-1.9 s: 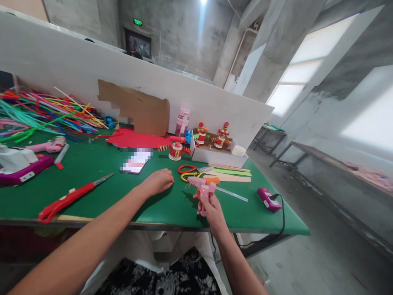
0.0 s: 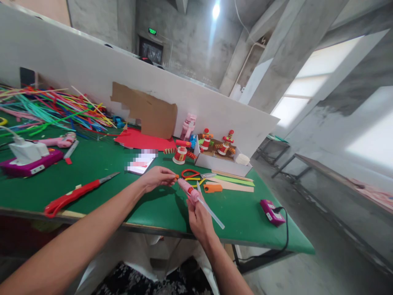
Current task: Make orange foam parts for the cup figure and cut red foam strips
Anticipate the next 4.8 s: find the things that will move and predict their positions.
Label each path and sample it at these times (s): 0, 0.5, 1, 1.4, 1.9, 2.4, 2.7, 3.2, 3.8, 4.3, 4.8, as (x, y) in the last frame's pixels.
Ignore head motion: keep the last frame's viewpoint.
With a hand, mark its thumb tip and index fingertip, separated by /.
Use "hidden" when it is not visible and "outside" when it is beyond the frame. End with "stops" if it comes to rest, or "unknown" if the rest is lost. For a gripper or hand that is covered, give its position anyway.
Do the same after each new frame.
pink hot glue gun: (192, 193) (192, 192) (192, 192) (191, 192) (192, 192) (193, 191) (194, 191) (199, 189) (203, 189) (240, 198) (242, 201)
small round orange foam piece: (177, 176) (177, 177) (177, 177) (177, 177) (177, 177) (177, 177) (176, 178) (175, 175) (176, 175) (172, 168) (178, 174)
left hand: (178, 177)/(176, 177) (178, 177)/(176, 177) (178, 178)/(176, 178) (178, 178)/(176, 178) (177, 178)/(174, 177) (178, 178)/(175, 178) (177, 177)/(174, 177) (176, 175)/(173, 174) (175, 174)/(172, 173) (173, 167)/(169, 168) (173, 181)/(180, 179)
right hand: (188, 199)/(183, 190) (188, 200)/(184, 189) (188, 200)/(184, 191) (188, 200)/(185, 191) (188, 200)/(185, 191) (189, 199)/(185, 191) (190, 199)/(187, 191) (196, 191)/(192, 194) (198, 191)/(196, 192) (234, 199)/(240, 210) (189, 181)/(188, 185)

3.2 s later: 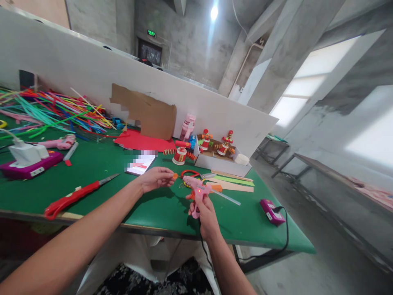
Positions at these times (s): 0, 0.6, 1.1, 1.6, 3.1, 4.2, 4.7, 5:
pink hot glue gun: (199, 189) (203, 189) (240, 197) (241, 201) stops
small round orange foam piece: (175, 175) (175, 175) (171, 168) (177, 175) (181, 187) (174, 151) (180, 140) (181, 143)
left hand: (175, 175)/(172, 175) (174, 174)/(172, 174) (172, 168)/(169, 169) (173, 182)/(179, 179) (178, 183)/(177, 187) (176, 149)/(172, 150) (181, 138)/(178, 140) (181, 141)/(178, 143)
right hand: (195, 191)/(191, 194) (198, 191)/(196, 192) (233, 199)/(240, 210) (188, 182)/(188, 185) (184, 189)/(185, 191) (195, 154)/(194, 153) (180, 146)/(178, 138) (180, 148)/(177, 141)

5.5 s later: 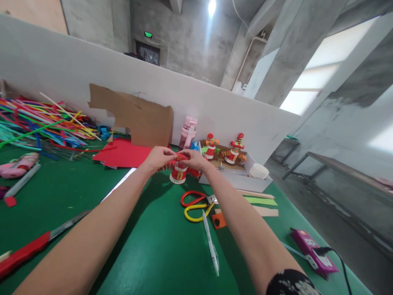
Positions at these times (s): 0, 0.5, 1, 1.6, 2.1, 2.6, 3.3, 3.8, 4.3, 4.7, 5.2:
left hand: (181, 156)/(177, 158) (177, 155)/(175, 157) (175, 156)/(176, 158) (176, 156)/(176, 157) (178, 151)/(174, 150) (183, 156)/(177, 158) (167, 140)/(165, 143) (180, 158)/(172, 160) (183, 161)/(174, 162) (183, 161)/(173, 163) (180, 155)/(176, 161)
right hand: (180, 162)/(176, 156) (180, 164)/(175, 156) (180, 162)/(175, 156) (177, 158)/(176, 156) (178, 158)/(177, 156) (180, 160)/(179, 153) (201, 151)/(201, 155) (189, 154)/(188, 159) unknown

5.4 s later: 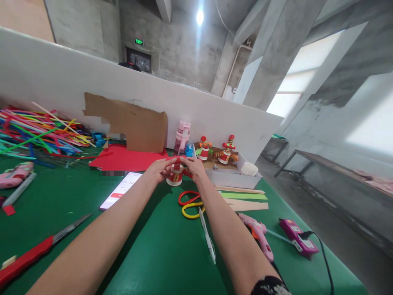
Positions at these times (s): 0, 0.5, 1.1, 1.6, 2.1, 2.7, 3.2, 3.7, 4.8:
left hand: (175, 157)/(176, 161) (174, 159)/(171, 164) (172, 161)/(166, 161) (142, 273)/(152, 254) (141, 277)/(151, 264) (158, 182)/(159, 179) (164, 144)/(161, 142) (165, 157)/(166, 151) (173, 165)/(175, 157)
right hand: (178, 156)/(180, 159) (182, 151)/(183, 162) (190, 159)/(189, 167) (149, 269)/(146, 265) (150, 272)/(148, 266) (149, 273)/(148, 263) (189, 168)/(185, 163) (186, 160)/(185, 151) (184, 167)/(184, 162)

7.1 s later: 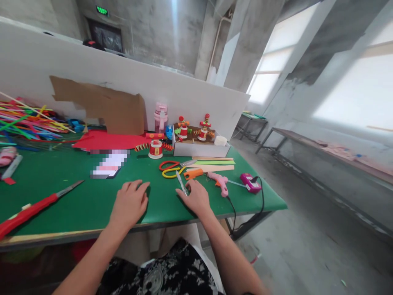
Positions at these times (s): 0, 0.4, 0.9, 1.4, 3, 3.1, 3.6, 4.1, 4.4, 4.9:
pink hot glue gun: (220, 181) (220, 181) (220, 181) (220, 181) (220, 181) (220, 181) (220, 180) (226, 178) (233, 181) (233, 180)
white pen: (182, 184) (183, 185) (184, 192) (185, 188) (159, 172) (158, 173) (170, 178) (171, 179) (167, 176) (164, 174)
left hand: (144, 191)/(149, 184) (146, 192)/(153, 187) (148, 195)/(160, 192) (155, 187)/(160, 189) unknown
right hand: (179, 189)/(186, 188) (183, 191)/(186, 191) (185, 188)/(188, 190) (183, 187)/(188, 191) (168, 179)/(169, 179) (192, 178)/(192, 179) (222, 189)/(225, 190) (226, 188)/(228, 192) (233, 189)/(235, 192) (214, 173)/(213, 178)

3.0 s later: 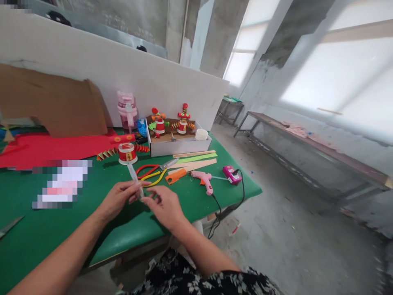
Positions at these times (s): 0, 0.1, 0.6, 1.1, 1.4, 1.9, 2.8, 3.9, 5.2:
pink hot glue gun: (204, 179) (204, 179) (204, 177) (209, 175) (216, 177) stops
white pen: (135, 179) (134, 180) (145, 184) (145, 184) (141, 181) (139, 180) (140, 181) (140, 181) (126, 174)
orange rectangular foam piece with a hole: (176, 175) (176, 175) (176, 175) (176, 175) (176, 175) (176, 175) (188, 164) (160, 159) (160, 159)
right hand: (147, 193)/(147, 191) (174, 185)/(175, 184) (206, 185)/(209, 187) (210, 184)/(212, 187) (217, 184)/(219, 186) (197, 173)/(197, 178) (187, 167)/(189, 166) (173, 150)/(178, 148) (165, 229)/(165, 232)

